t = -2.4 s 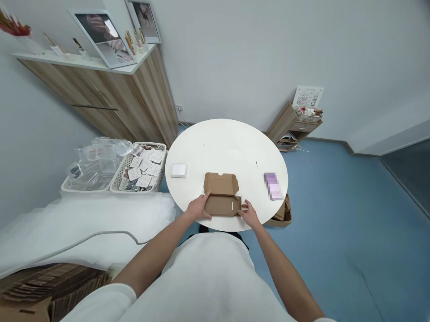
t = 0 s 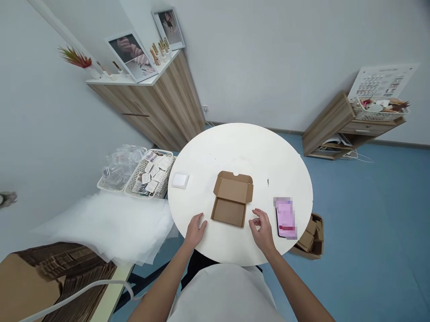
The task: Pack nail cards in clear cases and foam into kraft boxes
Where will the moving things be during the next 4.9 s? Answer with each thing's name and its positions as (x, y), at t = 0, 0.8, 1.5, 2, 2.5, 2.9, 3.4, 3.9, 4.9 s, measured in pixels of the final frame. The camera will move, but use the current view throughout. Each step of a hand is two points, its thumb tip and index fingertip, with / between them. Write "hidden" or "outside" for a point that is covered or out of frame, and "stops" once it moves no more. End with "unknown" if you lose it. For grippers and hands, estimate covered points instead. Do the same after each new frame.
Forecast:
kraft cardboard mailer box: (231, 200) (231, 200) (231, 200) (231, 200) (231, 200) (231, 200) (233, 200) (231, 202) (230, 214)
white foam-wrapped packet: (180, 181) (180, 181) (179, 182) (216, 207) (228, 214) (228, 215) (226, 215) (226, 215) hidden
left hand: (205, 221)/(203, 214) (176, 183)/(170, 176) (178, 189)/(178, 179) (214, 214)/(215, 201) (225, 221)/(227, 209) (226, 217)/(227, 207) (214, 184)/(220, 189) (213, 204)/(219, 196) (213, 213)/(212, 204)
right hand: (252, 222)/(252, 212) (186, 197)/(192, 190) (185, 192)/(189, 183) (226, 217)/(229, 206) (231, 223)/(235, 209) (229, 222)/(232, 211) (255, 193)/(247, 195) (248, 211)/(247, 196) (254, 225)/(252, 210)

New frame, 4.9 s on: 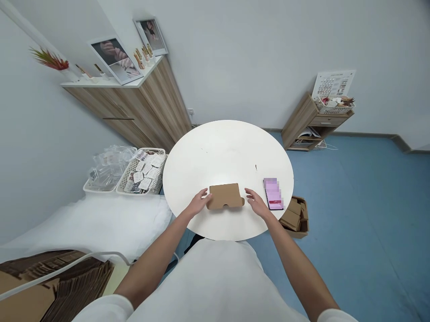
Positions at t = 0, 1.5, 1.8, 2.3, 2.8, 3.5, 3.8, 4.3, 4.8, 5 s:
kraft cardboard mailer box: (225, 196) (221, 205) (219, 201) (218, 200) (218, 201) (217, 202) (218, 202) (221, 207) stops
left hand: (210, 195)/(208, 190) (208, 205)/(208, 196) (206, 200)/(207, 192) (205, 199)/(206, 190) (204, 202)/(207, 192) (201, 199)/(204, 193) (201, 205)/(204, 198) (206, 212)/(203, 206) (210, 211)/(207, 201) (214, 210)/(210, 199)
right hand: (248, 201)/(244, 190) (234, 209)/(238, 200) (234, 202)/(232, 201) (231, 202)/(232, 197) (229, 208)/(232, 199) (230, 207)/(232, 200) (230, 212)/(233, 203) (230, 219)/(238, 211) (230, 216)/(235, 205) (234, 218)/(239, 206)

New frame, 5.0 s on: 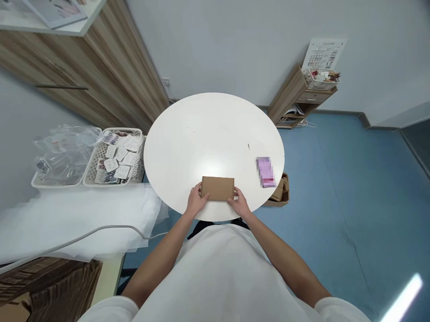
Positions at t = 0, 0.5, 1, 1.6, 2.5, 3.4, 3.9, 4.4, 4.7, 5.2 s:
kraft cardboard mailer box: (218, 189) (297, 196) (314, 182) (314, 182) hidden hidden hidden hidden hidden hidden
card of pink press-on nails: (122, 172) (122, 172) (122, 172) (122, 172) (122, 172) (122, 172) (116, 172) (109, 172) (116, 173) (136, 170)
left hand: (209, 193)/(204, 182) (290, 200)/(281, 182) (312, 201)/(307, 189) (266, 205)/(263, 196) (173, 221)/(172, 216) (103, 185)/(104, 182) (102, 172)/(106, 168) (103, 172)/(106, 169) (101, 172)/(103, 171) (132, 176)/(130, 170)
right hand: (231, 199)/(234, 186) (307, 209)/(310, 203) (320, 214)/(327, 209) (286, 212)/(286, 202) (196, 207)/(194, 205) (119, 186)/(122, 181) (124, 175)/(130, 166) unknown

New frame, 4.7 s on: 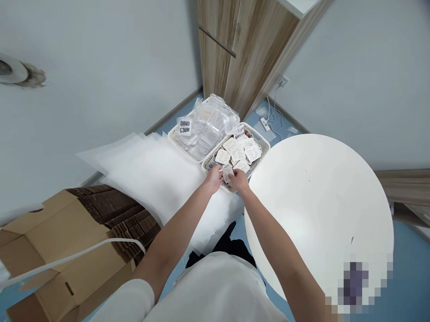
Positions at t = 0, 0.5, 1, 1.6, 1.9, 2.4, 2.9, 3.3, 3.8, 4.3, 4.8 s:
card of pink press-on nails: (227, 173) (267, 206) (336, 296) (351, 311) (347, 313) (329, 297) (315, 276) (293, 249) (261, 208) (263, 208) (263, 196)
left hand: (223, 168)/(224, 167) (264, 214)/(259, 199) (345, 310)/(336, 291) (358, 321)/(348, 305) (351, 321)/(340, 288) (326, 309)/(332, 283) (305, 285)/(313, 261) (282, 256)/(290, 237) (255, 215)/(259, 201) (255, 218)/(257, 202) (253, 203)/(256, 188)
right hand: (230, 176)/(229, 174) (271, 213)/(268, 208) (338, 312)/(331, 291) outside/(360, 307) outside/(358, 305) (335, 315)/(340, 290) (323, 297)/(327, 273) (300, 266)/(304, 245) (266, 220)/(270, 205) (267, 223)/(273, 210) (264, 212)/(270, 199)

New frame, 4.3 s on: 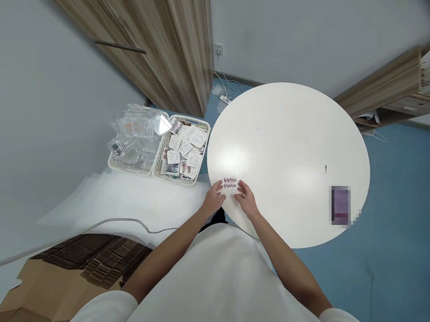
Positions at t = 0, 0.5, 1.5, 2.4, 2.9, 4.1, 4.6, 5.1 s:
card of pink press-on nails: (230, 183) (225, 172) (224, 164) stops
clear hinged plastic case: hidden hidden hidden hidden hidden (140, 130) (138, 129) (145, 170)
left hand: (224, 195)/(223, 181) (217, 183)/(217, 169) (213, 175)/(213, 162) (208, 219)/(206, 209) (173, 243)/(172, 231) (144, 143)/(131, 128) (143, 142)/(129, 127) (140, 181)/(126, 169)
right hand: (236, 195)/(240, 180) (228, 187)/(232, 172) (226, 179)/(232, 166) (238, 206)/(237, 194) (200, 217)/(200, 206) (147, 140)/(150, 125) (144, 140)/(147, 126) (155, 180)/(159, 160)

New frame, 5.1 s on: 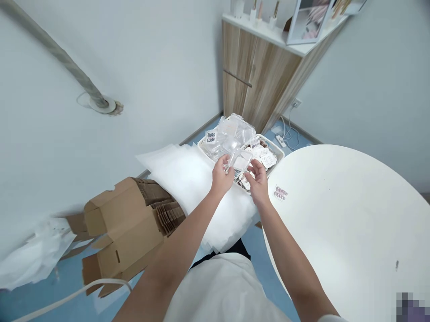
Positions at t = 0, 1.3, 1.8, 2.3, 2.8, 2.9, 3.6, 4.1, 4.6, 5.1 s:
clear hinged plastic case: (241, 162) outside outside outside outside outside (395, 321) (394, 312) (383, 303) (366, 294)
left hand: (232, 167)/(229, 154) outside outside outside outside/(387, 305) outside/(388, 304) outside/(384, 294) (382, 316)/(368, 275) (366, 316)/(355, 298) (353, 306)/(345, 286)
right hand: (247, 173)/(254, 161) outside outside outside outside outside outside outside/(407, 320) (422, 320)/(393, 304) outside/(373, 309)

